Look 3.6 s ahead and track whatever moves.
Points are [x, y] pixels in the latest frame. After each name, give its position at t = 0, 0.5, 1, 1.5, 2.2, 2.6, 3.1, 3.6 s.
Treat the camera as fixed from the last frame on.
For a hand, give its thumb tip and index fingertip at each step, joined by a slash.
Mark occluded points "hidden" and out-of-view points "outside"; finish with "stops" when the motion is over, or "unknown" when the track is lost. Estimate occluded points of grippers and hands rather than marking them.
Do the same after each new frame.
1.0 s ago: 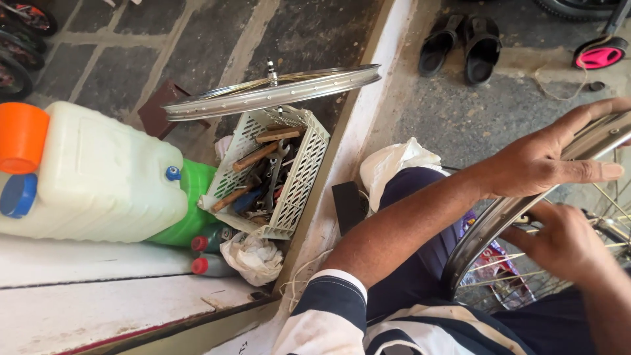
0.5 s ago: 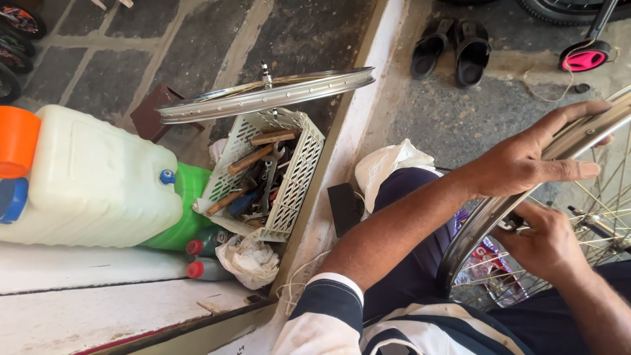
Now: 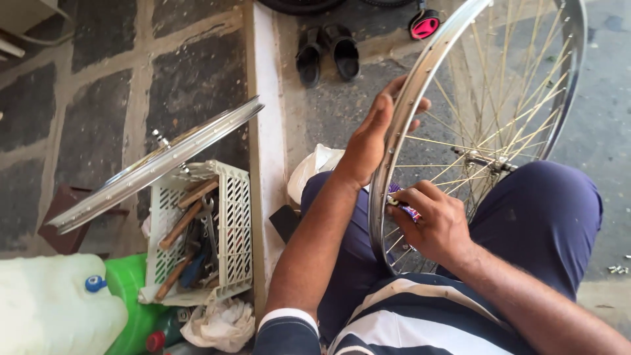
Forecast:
silver spoked bicycle wheel: [478, 153] [485, 157] [486, 150] [482, 147] [481, 145] [487, 125] [459, 115] [460, 129]
small round metal spoke wrench: [393, 200] [390, 212] [408, 158] [401, 158] [449, 143] [481, 133] [583, 82] hidden
left hand: [383, 100]/[410, 77] [377, 101]/[409, 82] [370, 135]/[397, 102] [371, 139]/[390, 110] [402, 167]/[398, 112] [418, 175]/[410, 111] [472, 150]/[443, 78] [429, 138]/[433, 111]
right hand: [391, 210]/[396, 198] [392, 220]/[396, 213] [412, 155]/[412, 143] [398, 165]/[390, 151] [403, 175]/[402, 158] [481, 139]/[486, 130] [611, 76]/[594, 85] [481, 127]/[478, 129]

